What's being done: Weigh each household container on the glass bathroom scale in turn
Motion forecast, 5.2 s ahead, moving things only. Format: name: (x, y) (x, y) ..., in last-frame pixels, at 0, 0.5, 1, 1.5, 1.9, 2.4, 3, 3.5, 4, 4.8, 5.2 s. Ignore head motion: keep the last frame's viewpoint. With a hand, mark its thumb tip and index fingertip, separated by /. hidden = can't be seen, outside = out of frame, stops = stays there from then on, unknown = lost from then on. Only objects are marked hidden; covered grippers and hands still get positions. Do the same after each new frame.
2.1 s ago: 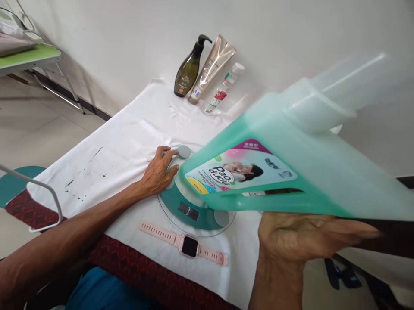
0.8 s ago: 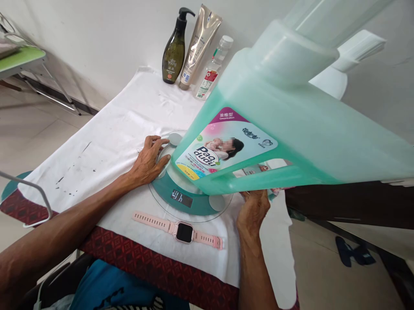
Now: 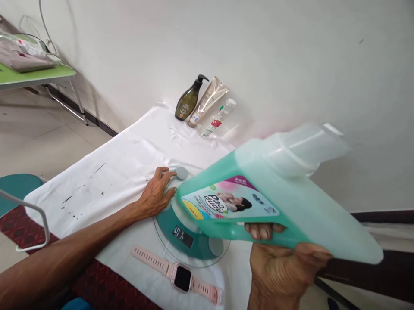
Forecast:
green liquid detergent bottle: (259, 194) (221, 121) (192, 101) stops
pack of wet wipes: (271, 234) (271, 234) (271, 234) (271, 234) (256, 209) (268, 223) (199, 213) (199, 213) (199, 213) (196, 212) (214, 203)
right hand: (310, 232)/(273, 232) (284, 105)/(249, 136) (217, 86)/(204, 97) (213, 140)/(227, 134) (250, 210)/(278, 210) (256, 222)/(280, 228) (266, 239)/(250, 218) (261, 230)/(242, 227) (252, 227)/(240, 227) (190, 234)/(215, 198) (204, 218)/(224, 207)

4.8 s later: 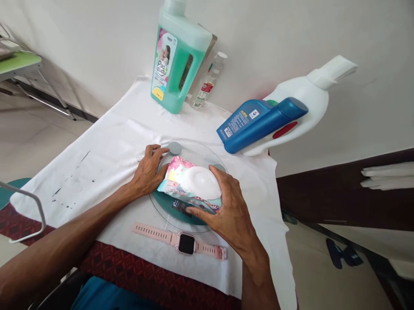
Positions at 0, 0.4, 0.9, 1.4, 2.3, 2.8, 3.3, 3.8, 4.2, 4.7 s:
pack of wet wipes: (193, 185) (210, 173) (202, 114) (196, 114) stops
blue shampoo bottle: (257, 123) (257, 123) (257, 123) (257, 123) (255, 125) (299, 147) (232, 170) (230, 174) stops
right hand: (188, 206)/(210, 166) (200, 188)/(221, 174) (197, 117)/(214, 111) (208, 114)/(228, 107) (253, 123)/(274, 120) (281, 147)/(307, 134) (241, 186)/(250, 160) (264, 193)/(242, 197) (256, 189)/(241, 202) (249, 189)/(239, 200)

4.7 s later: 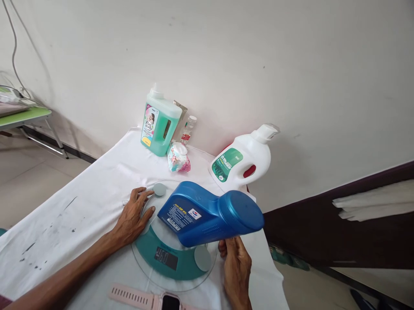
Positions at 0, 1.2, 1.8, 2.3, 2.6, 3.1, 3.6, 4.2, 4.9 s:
blue shampoo bottle: (207, 215) (202, 205) (149, 138) (153, 138) stops
white jug with green label: (243, 160) (243, 160) (243, 160) (243, 160) (243, 160) (243, 160) (245, 160) (274, 184) (224, 202)
right hand: (227, 231)/(222, 245) (197, 197)/(213, 184) (145, 127)/(158, 125) (162, 161)/(175, 152) (212, 216)/(214, 219) (227, 223)/(225, 232) (251, 156)/(258, 166) (281, 185)/(293, 200) (227, 220)/(244, 246)

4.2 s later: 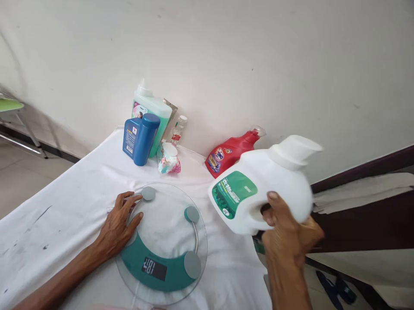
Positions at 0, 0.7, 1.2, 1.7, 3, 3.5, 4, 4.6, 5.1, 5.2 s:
white jug with green label: (262, 188) (216, 208) (218, 211) (218, 211) (218, 211) (203, 197) (132, 134) stops
right hand: (268, 189)/(279, 203) (217, 230)/(234, 256) unknown

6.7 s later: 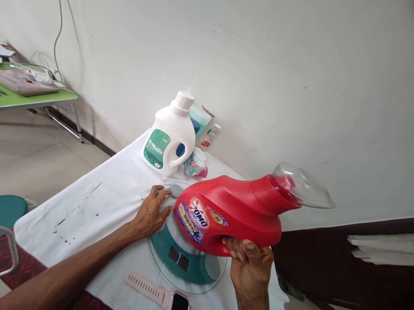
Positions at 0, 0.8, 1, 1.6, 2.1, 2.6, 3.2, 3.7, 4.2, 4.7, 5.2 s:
red OMO detergent bottle: (232, 214) (246, 206) (246, 206) (246, 206) (246, 206) (246, 206) (246, 206) (246, 206) (234, 212) (213, 158) (152, 140)
right hand: (241, 235)/(245, 260) (246, 241)/(239, 254) (239, 243)/(237, 255) (237, 239)/(232, 254) (235, 239)/(233, 254) (236, 243)/(237, 258) (237, 243)/(234, 258) (275, 254)/(253, 246) (251, 231)/(252, 253) (252, 159)/(233, 184) (165, 136)/(172, 159)

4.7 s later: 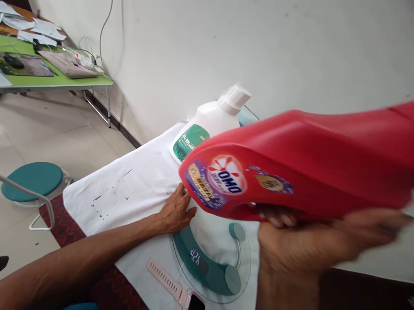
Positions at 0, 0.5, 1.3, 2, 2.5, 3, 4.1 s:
pack of wet wipes: (230, 167) (230, 167) (230, 167) (227, 163) (236, 167) (241, 244) (227, 239)
red OMO detergent bottle: (285, 168) (195, 135) (181, 144) (186, 138) stops
left hand: (193, 209)/(200, 194) (196, 212)/(199, 194) (198, 210)/(201, 192) (200, 215)/(205, 196) (198, 214)/(204, 196) (200, 210)/(202, 197) (202, 215)/(202, 197)
right hand: (399, 186)/(315, 207) (223, 132)/(217, 159) (213, 152)/(202, 162) (216, 161)/(231, 164) (235, 170)/(242, 174) (244, 253)/(256, 243) (282, 274)/(269, 267)

